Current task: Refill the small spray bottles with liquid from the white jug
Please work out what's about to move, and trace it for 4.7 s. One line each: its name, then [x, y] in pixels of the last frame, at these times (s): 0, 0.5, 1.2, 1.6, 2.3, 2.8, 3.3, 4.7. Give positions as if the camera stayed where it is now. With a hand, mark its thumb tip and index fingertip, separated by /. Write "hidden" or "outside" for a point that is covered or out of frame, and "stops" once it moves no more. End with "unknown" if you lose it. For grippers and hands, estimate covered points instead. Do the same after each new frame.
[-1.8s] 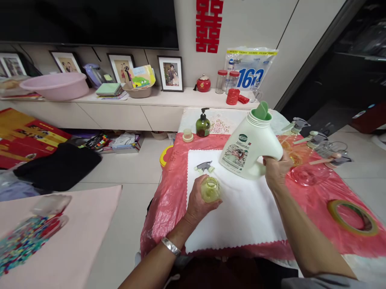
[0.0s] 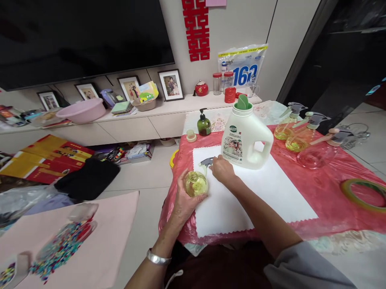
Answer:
yellow translucent spray bottle: [195, 184] [204, 182] [216, 183] [216, 182] [216, 184] [216, 184] [213, 186] [218, 186]
grey and pale green trigger spray head: [207, 162] [247, 142] [262, 147] [231, 165] [223, 169] [221, 173] [218, 172] [211, 171]
left hand: [207, 192]/[187, 170] [215, 192]/[197, 170] [228, 193]/[212, 170] [229, 193]/[212, 171] [228, 193]/[213, 170] [228, 193]/[213, 170] [218, 191]/[211, 172] [216, 175]/[210, 172]
right hand: [207, 163]/[211, 161] [243, 149]/[239, 149] [245, 152]/[245, 146] [224, 169]/[221, 159] [219, 174]/[213, 167] [220, 176]/[212, 169] [219, 176]/[214, 170] [221, 175]/[217, 177]

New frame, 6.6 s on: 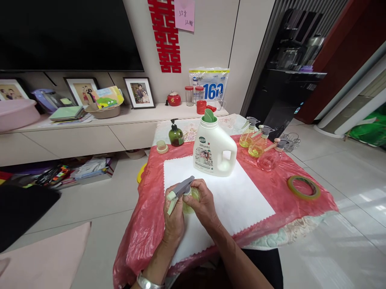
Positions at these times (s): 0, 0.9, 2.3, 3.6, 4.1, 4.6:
yellow translucent spray bottle: [189, 201] [190, 202] [188, 203] hidden hidden [279, 175]
grey and pale green trigger spray head: [181, 189] [181, 189] [183, 189] hidden hidden [294, 162]
left hand: [183, 191]/[182, 186] [183, 190]/[179, 185] [181, 193]/[178, 184] [183, 200]/[184, 192] stops

